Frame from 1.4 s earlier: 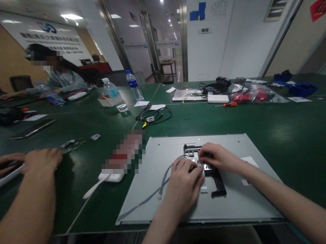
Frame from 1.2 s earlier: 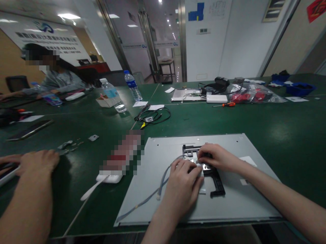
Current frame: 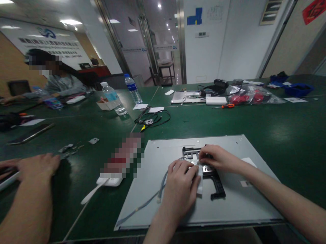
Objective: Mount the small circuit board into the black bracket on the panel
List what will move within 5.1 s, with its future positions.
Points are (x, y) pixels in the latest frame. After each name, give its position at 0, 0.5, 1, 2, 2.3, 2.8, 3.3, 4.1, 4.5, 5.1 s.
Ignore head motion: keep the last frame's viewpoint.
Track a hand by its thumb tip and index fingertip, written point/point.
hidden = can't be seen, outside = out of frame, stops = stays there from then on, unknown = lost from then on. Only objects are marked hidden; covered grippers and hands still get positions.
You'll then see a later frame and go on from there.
left hand: (198, 177)/(202, 170) (201, 178)/(205, 172) (199, 180)/(203, 169) (198, 180)/(201, 165) (199, 180)/(201, 164) (201, 183)/(202, 169) (201, 184)/(202, 166) (201, 184)/(202, 168) (201, 184)/(202, 168) (204, 184)/(207, 175)
right hand: (203, 161)/(202, 163) (200, 162)/(200, 163) (200, 162)/(199, 163) (204, 174)/(200, 165) (205, 177)/(200, 167) (205, 181)/(199, 167) (205, 173)/(199, 166) (202, 181)/(198, 166) (200, 162)/(196, 163) (200, 162)/(200, 163)

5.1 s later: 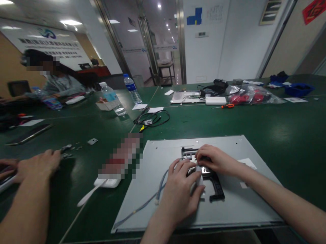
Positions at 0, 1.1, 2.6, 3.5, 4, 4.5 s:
left hand: (203, 186)/(205, 177) (197, 179)/(203, 174) (200, 189)/(206, 188) (202, 193)/(206, 187) (204, 197)/(207, 187) (199, 185)/(205, 178)

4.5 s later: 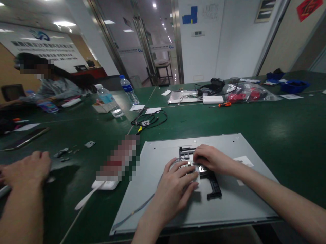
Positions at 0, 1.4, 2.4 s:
left hand: (197, 184)/(202, 178) (200, 189)/(204, 184) (201, 192)/(206, 187)

